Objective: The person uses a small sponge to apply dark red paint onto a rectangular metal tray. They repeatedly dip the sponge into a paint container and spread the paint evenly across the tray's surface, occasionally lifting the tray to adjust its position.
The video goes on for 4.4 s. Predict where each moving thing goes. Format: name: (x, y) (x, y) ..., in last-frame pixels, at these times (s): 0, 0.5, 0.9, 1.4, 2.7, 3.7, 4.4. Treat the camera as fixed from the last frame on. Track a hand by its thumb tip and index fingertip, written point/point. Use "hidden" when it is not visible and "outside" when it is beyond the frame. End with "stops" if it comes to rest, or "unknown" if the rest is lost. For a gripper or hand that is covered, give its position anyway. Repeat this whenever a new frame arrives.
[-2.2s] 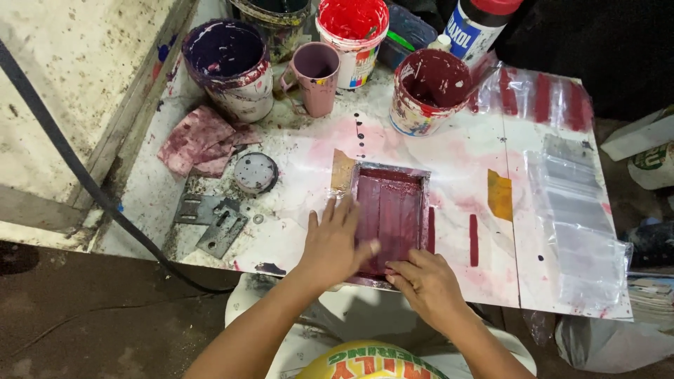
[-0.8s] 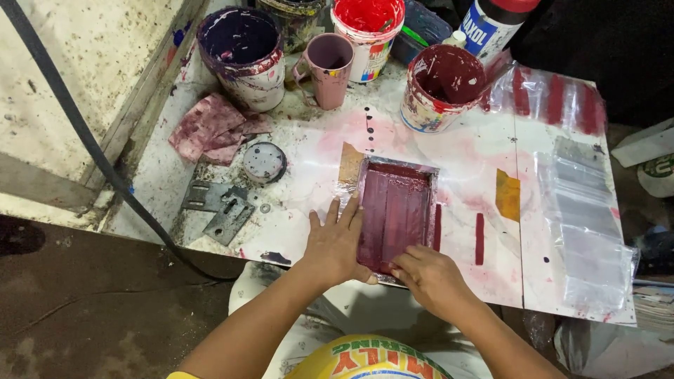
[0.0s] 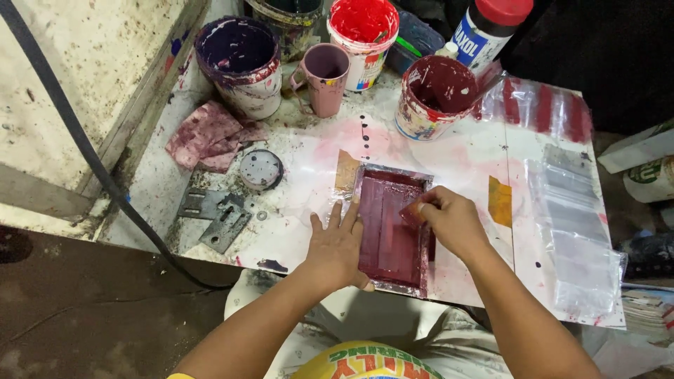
small paint-stained orange sponge (squeegee): (412, 213) (406, 204) (405, 205) (405, 208) (400, 204) (403, 204) (403, 199)
left hand: (369, 289)/(359, 223) (379, 247)/(360, 221) (381, 251)/(359, 220) (395, 249)/(361, 214) (378, 237)/(362, 210) (371, 246)/(353, 215) (381, 234)/(354, 204)
right hand: (422, 210)/(420, 204) (415, 204)/(413, 198) (416, 205)/(414, 200) (414, 208)/(413, 204) stops

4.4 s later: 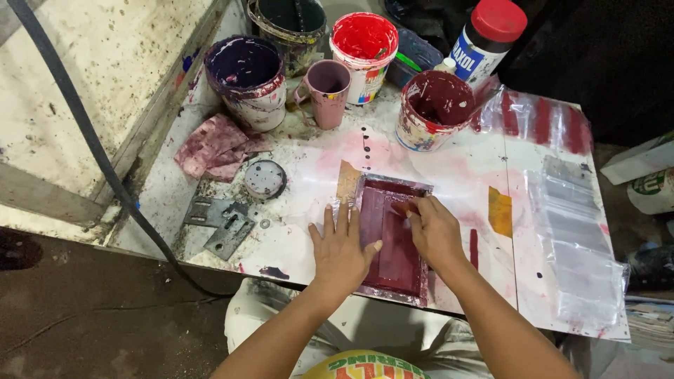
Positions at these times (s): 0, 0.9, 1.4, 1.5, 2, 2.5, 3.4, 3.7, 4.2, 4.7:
small paint-stained orange sponge (squeegee): (402, 208) (405, 216) (404, 220) (404, 220) (401, 219) (402, 218) (404, 206) (400, 197) (384, 221) (388, 283)
left hand: (380, 242)/(354, 213) (393, 244)/(368, 198) (386, 296)/(358, 223) (385, 303)/(357, 226) (383, 304)/(357, 226) stops
right hand: (409, 213)/(411, 208) (413, 222)/(413, 218) (412, 223)/(412, 219) (412, 224)/(413, 220) (410, 223)/(409, 219) (411, 221)/(411, 218) (408, 212)/(408, 207) (401, 200)/(400, 196) (388, 224)/(388, 224) (396, 286)/(392, 283)

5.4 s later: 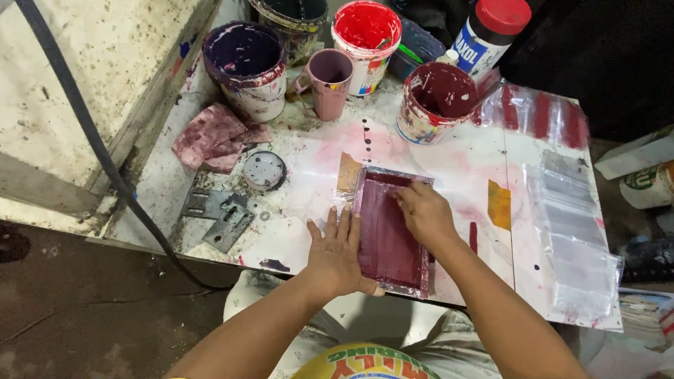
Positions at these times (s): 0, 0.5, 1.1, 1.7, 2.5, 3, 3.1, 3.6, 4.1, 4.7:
small paint-stained orange sponge (squeegee): (395, 195) (391, 277) (406, 209) (394, 213) (400, 192) (388, 193) (387, 222) (401, 247) (397, 193) (394, 270)
right hand: (400, 198)/(397, 195) (395, 279)/(394, 279) (410, 217)/(405, 208) (399, 217)/(402, 219) (405, 197)/(405, 191) (390, 200)/(391, 198) (389, 226)/(390, 226) (400, 252)/(398, 247) (399, 199)/(401, 193) (397, 269)/(405, 280)

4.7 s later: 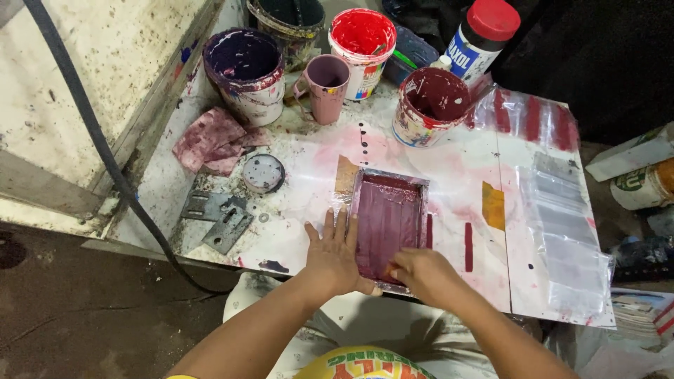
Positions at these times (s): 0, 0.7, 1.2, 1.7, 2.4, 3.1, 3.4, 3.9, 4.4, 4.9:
small paint-stained orange sponge (squeegee): (391, 271) (404, 192) (401, 193) (399, 194) (394, 187) (393, 280) (399, 239) (400, 190) (400, 191) (402, 184)
right hand: (394, 269)/(402, 280) (405, 197)/(408, 190) (398, 197)/(405, 189) (397, 200)/(403, 198) (399, 190)/(399, 187) (395, 278)/(403, 286) (403, 236)/(404, 234) (398, 194)/(403, 189) (396, 194)/(404, 191) (407, 186)/(410, 174)

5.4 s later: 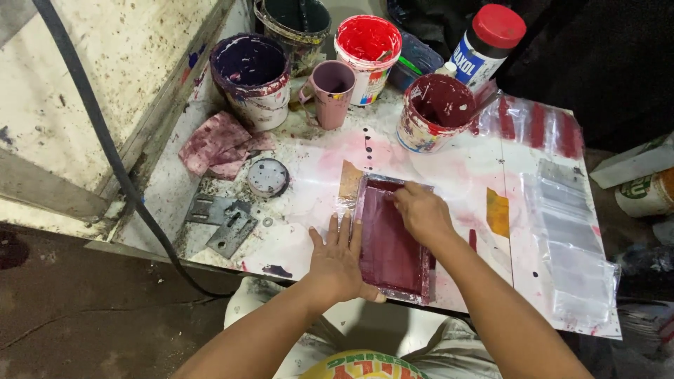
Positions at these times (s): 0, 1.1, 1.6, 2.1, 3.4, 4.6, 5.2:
small paint-stained orange sponge (squeegee): (391, 197) (406, 197) (404, 189) (394, 221) (404, 200) (401, 281) (403, 199)
right hand: (397, 201)/(399, 202) (406, 197)/(411, 191) (408, 191)/(411, 174) (396, 227)/(403, 229) (402, 207)/(406, 199) (400, 279)/(409, 284) (400, 204)/(407, 197)

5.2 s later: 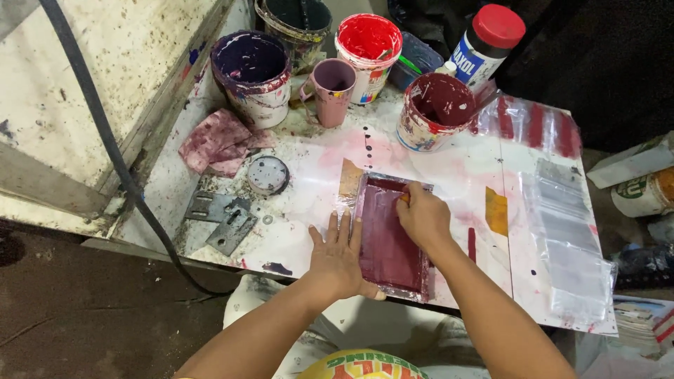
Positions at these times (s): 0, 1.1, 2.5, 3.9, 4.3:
small paint-stained orange sponge (squeegee): (403, 198) (386, 187) (396, 186) (406, 193) (403, 192)
right hand: (400, 202)/(407, 196) (394, 189)/(396, 189) (400, 188)/(402, 186) (403, 197)/(410, 188) (402, 198)/(407, 192)

